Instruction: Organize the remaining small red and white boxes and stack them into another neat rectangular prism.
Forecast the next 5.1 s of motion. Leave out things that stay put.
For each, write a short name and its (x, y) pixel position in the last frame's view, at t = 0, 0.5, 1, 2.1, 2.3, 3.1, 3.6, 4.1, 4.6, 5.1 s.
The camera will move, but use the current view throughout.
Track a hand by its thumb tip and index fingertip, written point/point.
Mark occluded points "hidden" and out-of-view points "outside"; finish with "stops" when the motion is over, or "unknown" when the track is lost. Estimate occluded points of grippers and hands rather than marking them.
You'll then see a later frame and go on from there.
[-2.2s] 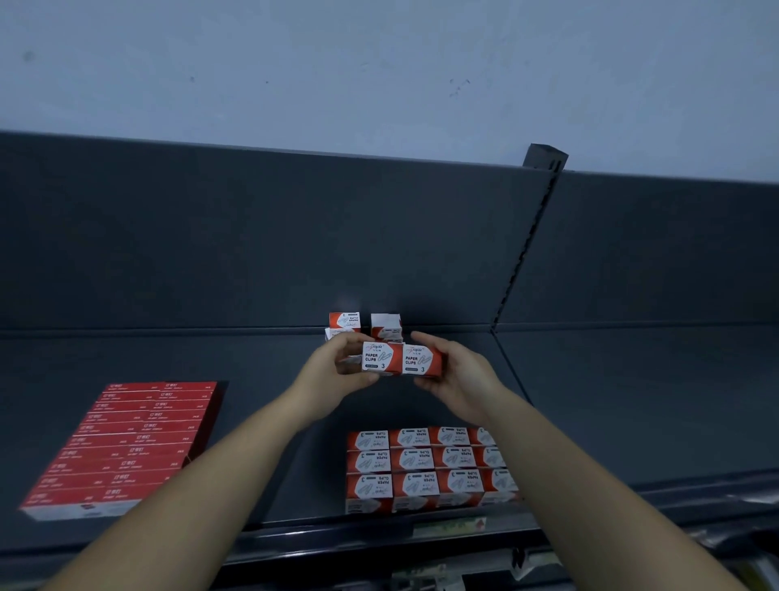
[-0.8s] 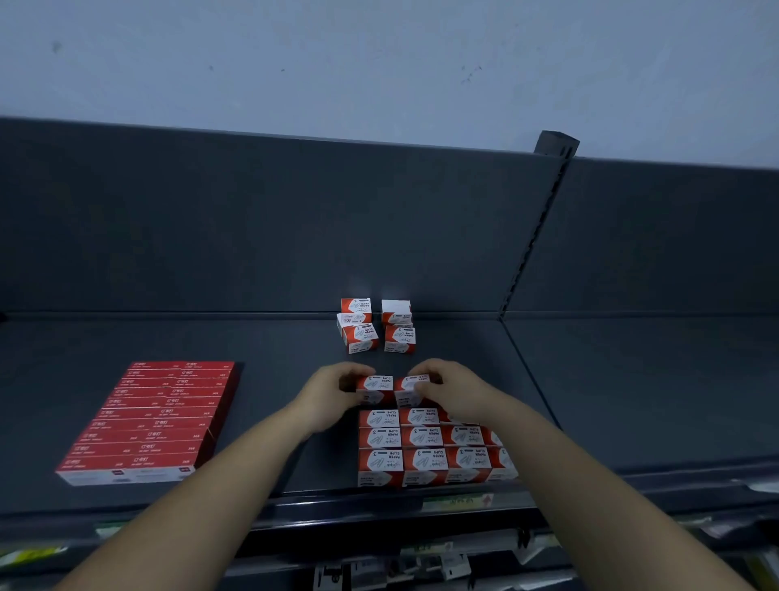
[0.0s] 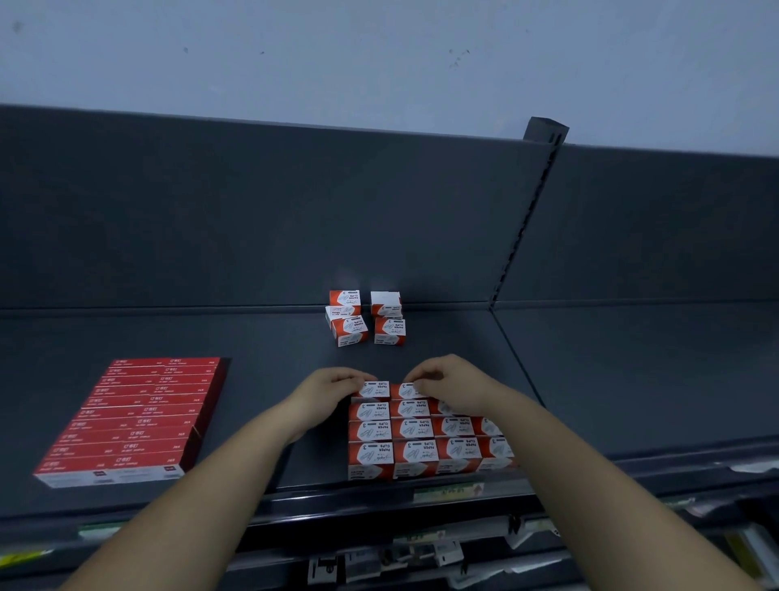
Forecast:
red and white paper clip box: (351, 330) (351, 330) (351, 330) (350, 326) (352, 329) (359, 338) (369, 342) (367, 327) (386, 343) (398, 345)
red and white paper clip box: (389, 330) (389, 330) (389, 330) (390, 328) (387, 333) (397, 333) (403, 321) (413, 346) (428, 353) (440, 349)
left hand: (362, 379)/(376, 379) (361, 382)/(375, 385) (363, 385)/(377, 386) (358, 328)/(336, 322) (361, 331)/(339, 330) (359, 352)/(348, 331) (374, 353)/(370, 330) (370, 328)/(370, 322) (384, 328)/(392, 328) (390, 328)/(402, 330)
right hand: (413, 380)/(403, 382) (412, 383)/(401, 383) (412, 384)/(402, 385) (391, 338)/(400, 325) (390, 342)/(400, 328) (402, 346)/(411, 324) (411, 324)/(405, 303) (412, 329)/(405, 323) (416, 334)/(415, 323) (432, 328)/(432, 320)

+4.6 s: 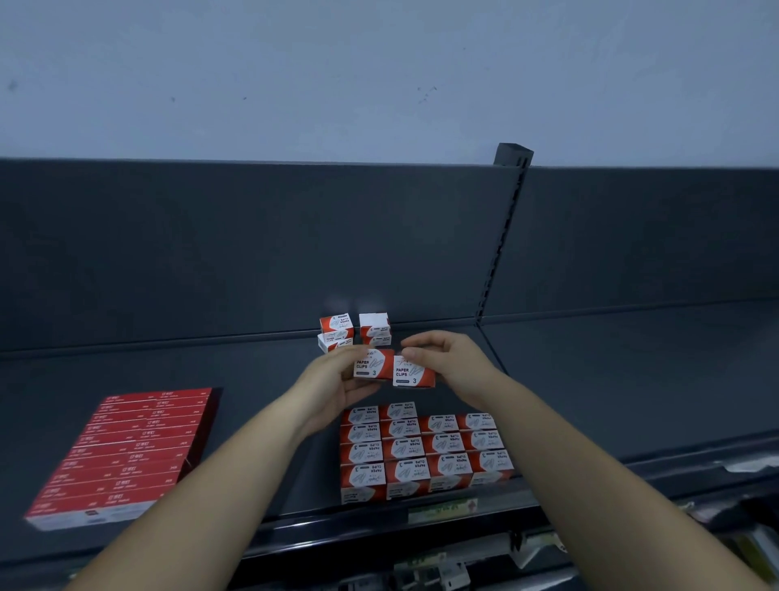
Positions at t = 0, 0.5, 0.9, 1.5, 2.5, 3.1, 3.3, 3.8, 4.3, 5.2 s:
red and white paper clip box: (374, 364) (386, 366) (400, 360) (446, 379) (434, 403) stops
red and white paper clip box: (414, 372) (426, 367) (442, 362) (481, 377) (469, 400) (467, 405) (466, 405) stops
red and white paper clip box: (374, 322) (374, 322) (374, 322) (374, 322) (374, 322) (374, 322) (374, 322) (374, 322) (373, 323) (387, 334)
left hand: (370, 350)/(379, 349) (376, 349)/(388, 350) (392, 346)/(405, 350) (447, 382)/(443, 364) (431, 397)/(435, 402) (431, 396)/(438, 405) (429, 404)/(437, 403) (340, 358)/(344, 351) (326, 336)/(330, 314) (339, 317)/(347, 324)
right hand: (402, 354)/(401, 343) (417, 347)/(417, 339) (431, 341)/(427, 338) (468, 357)/(466, 360) (465, 389)/(461, 394) (463, 399)/(457, 402) (462, 399)/(457, 402) (408, 348)/(402, 349) (388, 339)/(382, 314) (397, 315)/(387, 335)

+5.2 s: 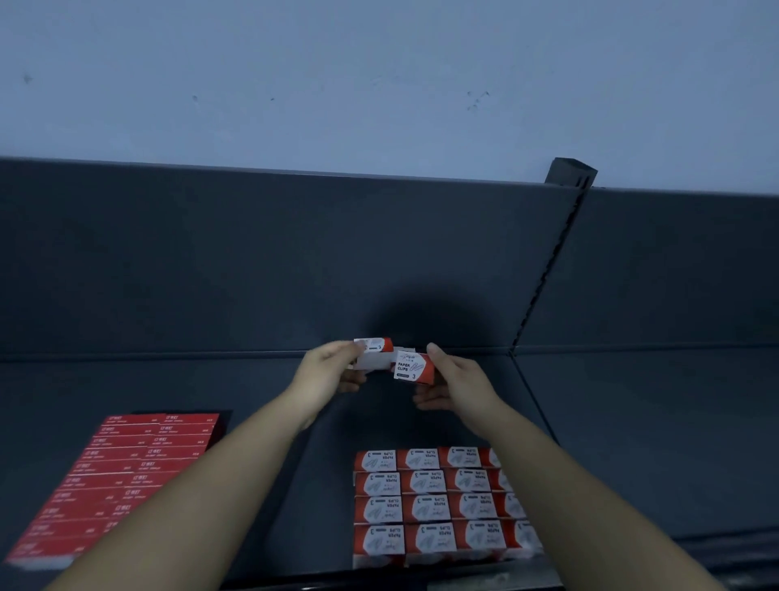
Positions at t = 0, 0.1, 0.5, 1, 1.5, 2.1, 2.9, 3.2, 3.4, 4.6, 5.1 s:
red and white paper clip box: (372, 353) (378, 366) (396, 378) (401, 388) (394, 376) (408, 376) (410, 393) (408, 392) (408, 394) (374, 432) (376, 440)
red and white paper clip box: (414, 367) (419, 370) (440, 383) (447, 395) (444, 392) (446, 394) (456, 399) (454, 397) (452, 400) (414, 427) (414, 438)
left hand: (362, 345)/(370, 353) (366, 344)/(376, 362) (388, 374)/(394, 374) (390, 420)/(400, 371) (387, 380)/(393, 373) (402, 375)/(398, 368) (413, 414)/(399, 376) (409, 415)/(397, 376) (408, 414)/(400, 378) (368, 411)/(376, 410) (372, 430)/(375, 433)
right hand: (427, 347)/(413, 368) (434, 350)/(417, 374) (457, 362)/(436, 387) (460, 368)/(445, 399) (463, 371)/(442, 396) (470, 378)/(448, 404) (472, 376)/(452, 399) (471, 373)/(451, 399) (468, 375)/(448, 401) (417, 416)/(410, 414) (414, 434)/(408, 433)

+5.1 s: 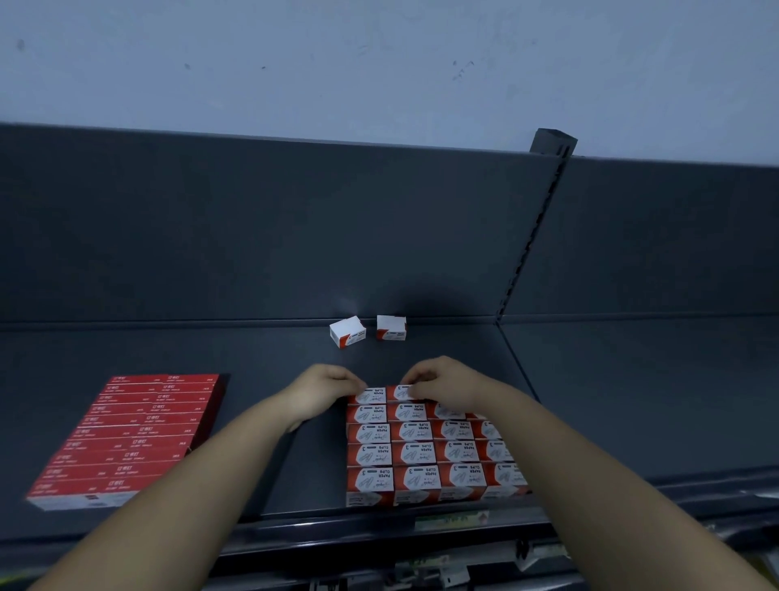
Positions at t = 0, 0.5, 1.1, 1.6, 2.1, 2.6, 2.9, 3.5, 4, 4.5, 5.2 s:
red and white paper clip box: (348, 331) (348, 331) (349, 324) (359, 328) (359, 321) (367, 327) (384, 338) (413, 357) (449, 362) (460, 360) (455, 388)
red and white paper clip box: (391, 328) (391, 328) (389, 323) (391, 334) (394, 329) (407, 333) (426, 340) (455, 358) (489, 363) (499, 361) (489, 386)
left hand: (363, 388)/(367, 390) (363, 375)/(367, 381) (345, 347)/(348, 318) (357, 356)/(360, 327) (353, 311)/(363, 334) (359, 303)/(373, 335) (375, 310)/(387, 343) (397, 322)/(410, 355) (436, 334)/(434, 349) (449, 349)/(435, 356) (452, 391)/(440, 387)
right hand: (402, 391)/(397, 389) (405, 383)/(397, 383) (405, 354)/(400, 318) (391, 354)/(392, 327) (402, 316)/(394, 334) (418, 315)/(405, 336) (434, 319)/(420, 340) (459, 330)/(444, 347) (487, 337)/(471, 353) (500, 343)/(488, 345) (485, 383)/(479, 381)

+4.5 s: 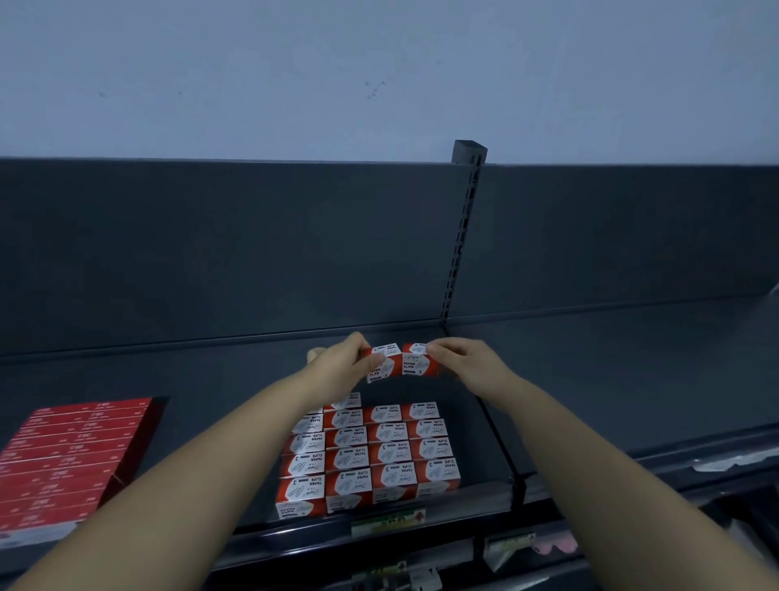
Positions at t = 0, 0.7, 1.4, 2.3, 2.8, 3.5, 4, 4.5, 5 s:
red and white paper clip box: (385, 362) (388, 391) (381, 397) (374, 391) stops
red and white paper clip box: (419, 359) (419, 386) (412, 394) (403, 388) stops
left hand: (382, 354)/(371, 361) (390, 394)/(382, 392) (384, 395)/(388, 398) (269, 397)/(302, 392) (283, 407)/(313, 416) (280, 396)/(306, 397) (300, 523)/(299, 388) (310, 512)/(297, 388) (318, 505)/(301, 384)
right hand: (428, 343)/(419, 346) (423, 384)/(419, 383) (411, 396)/(408, 394) (434, 381)/(425, 387) (418, 402)/(427, 383) (417, 392)/(423, 375) (354, 495)/(336, 380) (358, 501)/(326, 386) (355, 483)/(326, 384)

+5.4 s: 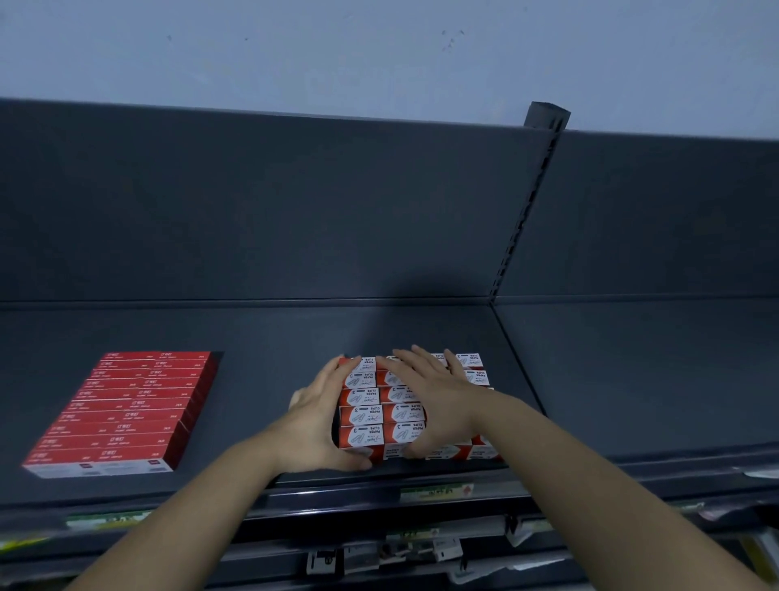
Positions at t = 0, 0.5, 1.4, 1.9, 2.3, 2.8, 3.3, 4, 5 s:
left hand: (372, 472)/(359, 353) (332, 337)/(337, 334) (358, 358)/(340, 332) (364, 471)/(365, 345) (362, 467)/(367, 347) (307, 348)/(316, 339) (342, 355)/(372, 363) (359, 352)/(355, 351) (440, 459)/(448, 350)
right hand: (401, 452)/(380, 354) (485, 340)/(493, 329) (466, 359)/(480, 334) (396, 455)/(390, 352) (394, 452)/(393, 354) (495, 335)/(492, 332) (479, 355)/(464, 367) (471, 364)/(482, 346) (490, 465)/(470, 357)

